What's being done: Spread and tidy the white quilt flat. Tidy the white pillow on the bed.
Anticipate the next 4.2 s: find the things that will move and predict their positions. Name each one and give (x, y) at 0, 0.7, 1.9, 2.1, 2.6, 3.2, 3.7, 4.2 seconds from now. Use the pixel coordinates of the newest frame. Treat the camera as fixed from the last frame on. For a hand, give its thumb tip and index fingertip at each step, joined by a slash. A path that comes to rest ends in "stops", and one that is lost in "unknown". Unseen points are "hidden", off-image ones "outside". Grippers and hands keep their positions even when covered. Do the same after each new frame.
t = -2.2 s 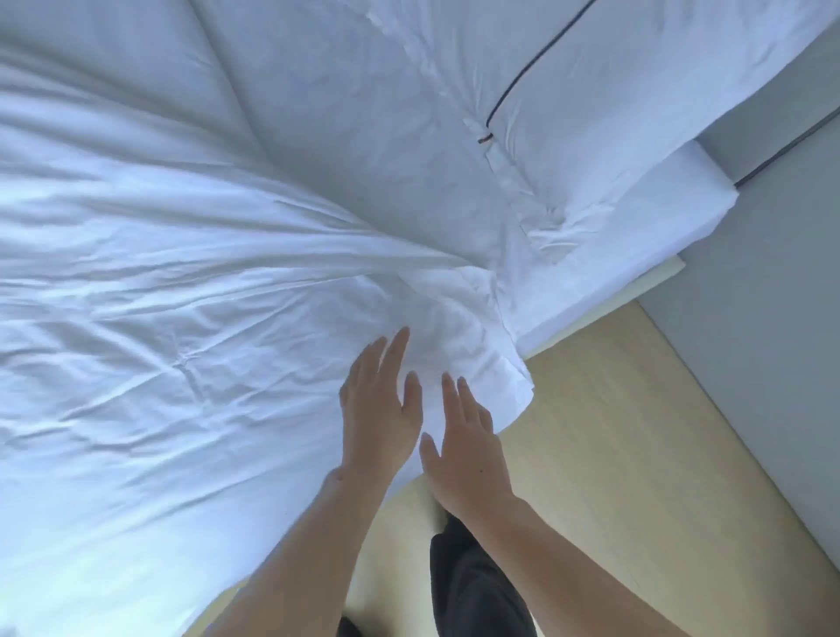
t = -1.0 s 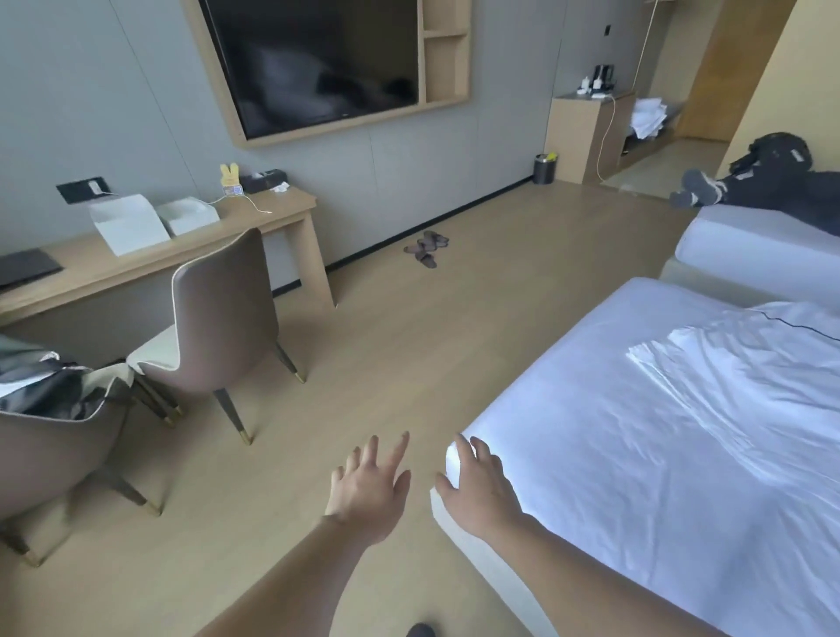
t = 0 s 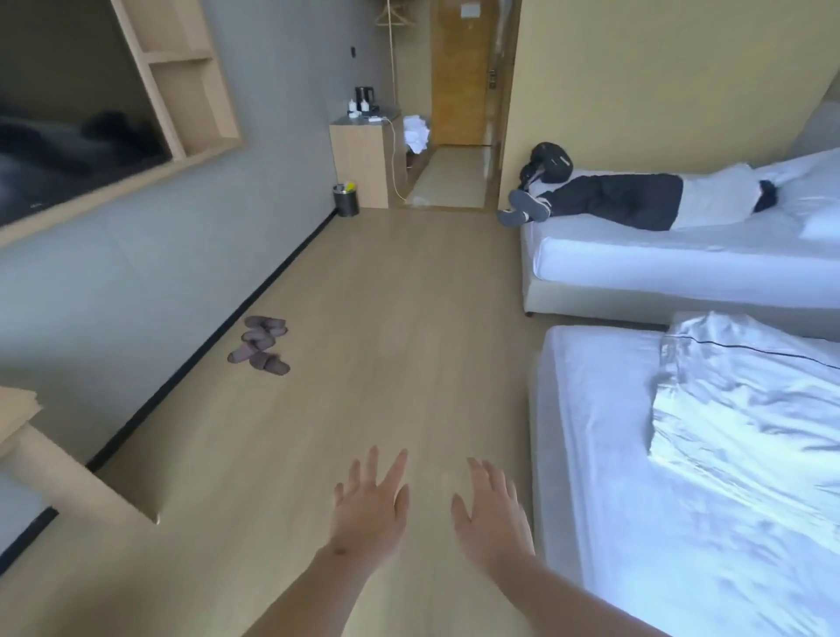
white quilt: (761, 420) (761, 420) (761, 420) (761, 420) (761, 420) outside outside outside
left hand: (403, 483)/(401, 444) (493, 282)/(498, 268) (669, 238)/(687, 243) (694, 254)/(714, 262) (728, 316)/(756, 325) (718, 359)/(743, 375) (796, 298)/outside outside
right hand: (456, 495)/(470, 457) (524, 297)/(537, 290) (660, 270)/(672, 282) (676, 280)/(685, 294) (695, 329)/(703, 342) (701, 389)/(692, 392) (775, 291)/(783, 295) outside

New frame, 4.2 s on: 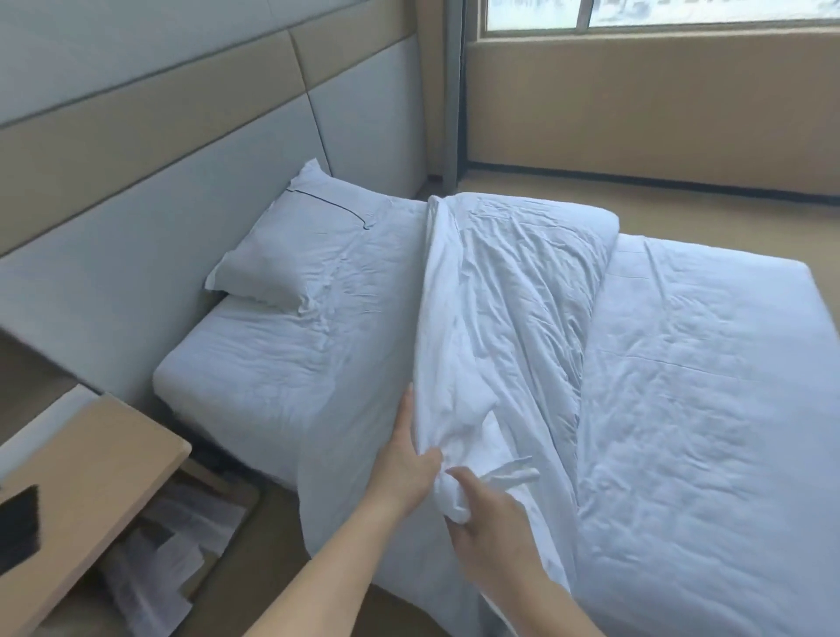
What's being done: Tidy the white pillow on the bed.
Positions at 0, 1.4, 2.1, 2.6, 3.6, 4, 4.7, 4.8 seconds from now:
white quilt: (472, 368) (378, 392) (381, 400) (287, 356) (454, 410) (454, 410) (454, 410) (503, 482)
left hand: (435, 448)/(410, 376) (233, 586)/(261, 538) (348, 461)/(330, 430) (219, 441)/(212, 417) (231, 550)/(241, 538) (374, 529)/(389, 494) (488, 610)/(516, 604) (529, 597)/(562, 602)
right hand: (451, 509)/(439, 477) (255, 622)/(281, 609) (330, 484)/(354, 470) (269, 444)/(286, 412) (298, 571)/(305, 566) (388, 536)/(403, 505) outside outside/(575, 628)

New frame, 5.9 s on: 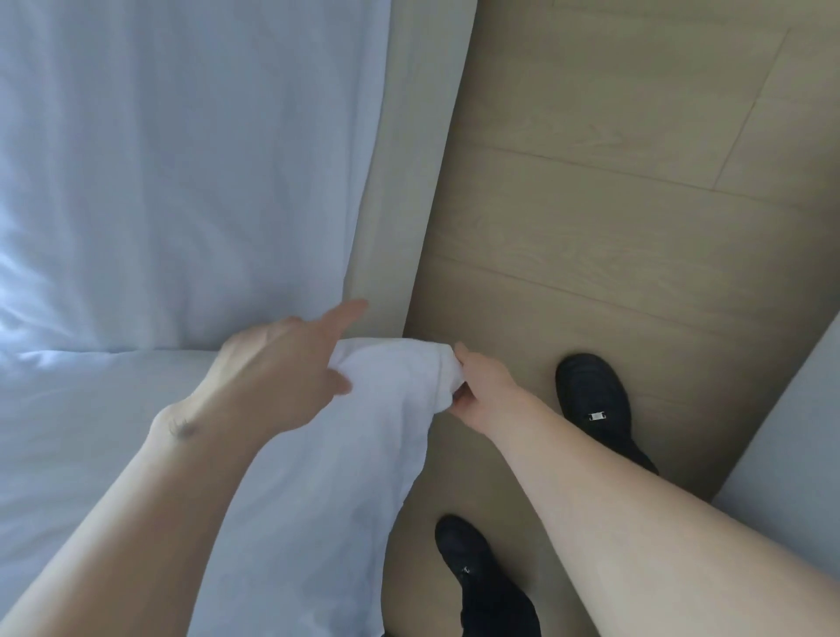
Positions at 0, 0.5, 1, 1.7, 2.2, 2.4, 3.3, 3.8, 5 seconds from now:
white quilt: (289, 499) (299, 516) (305, 524) outside outside outside outside outside hidden
right hand: (448, 352)/(440, 359) (444, 370)/(456, 348) (471, 367)/(474, 357) unknown

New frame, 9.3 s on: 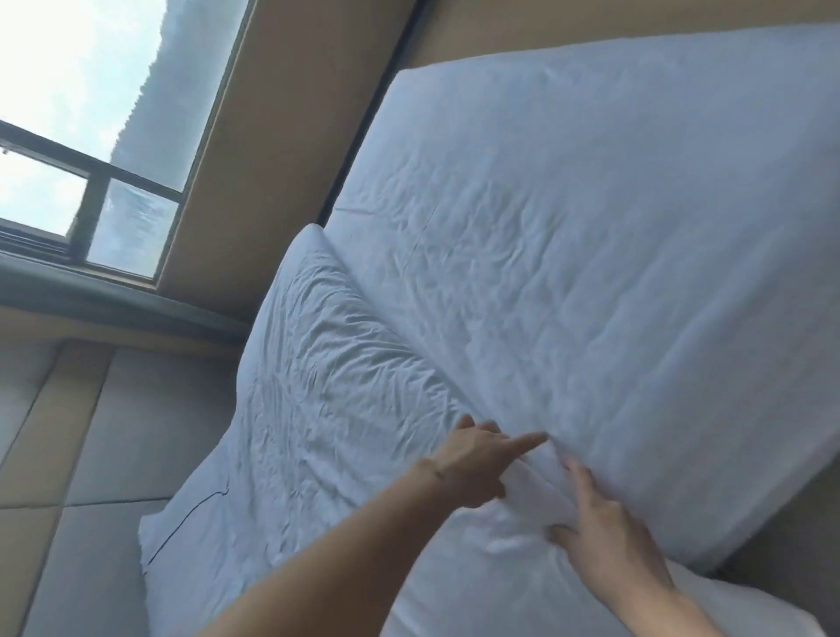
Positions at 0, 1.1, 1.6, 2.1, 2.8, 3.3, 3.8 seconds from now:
white quilt: (354, 433) (386, 504) (398, 576) (388, 620) outside outside outside
left hand: (504, 487)/(543, 431) outside outside outside outside outside outside
right hand: (544, 527)/(562, 447) outside/(539, 591) outside outside outside outside outside

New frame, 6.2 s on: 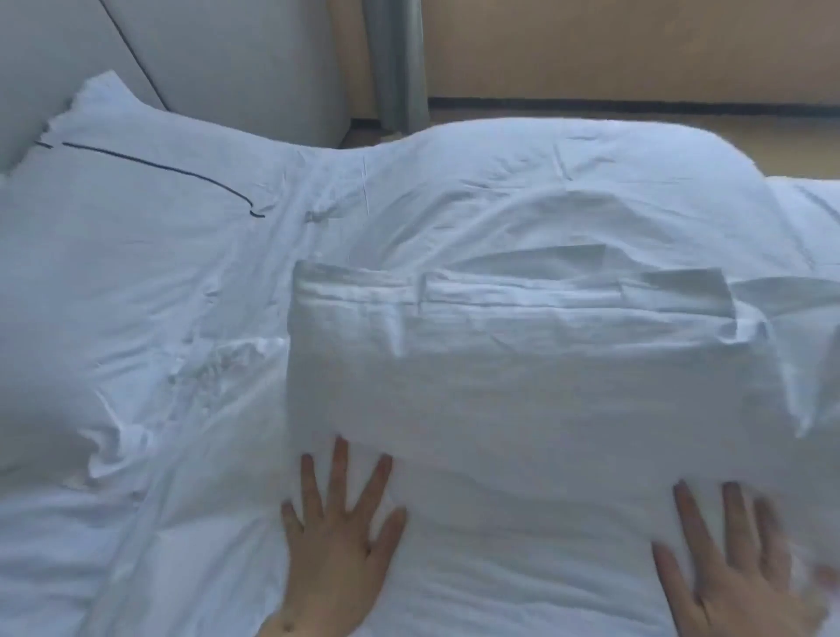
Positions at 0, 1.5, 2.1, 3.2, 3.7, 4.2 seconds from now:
white quilt: (525, 355) hidden hidden (665, 464) (636, 423) (628, 476)

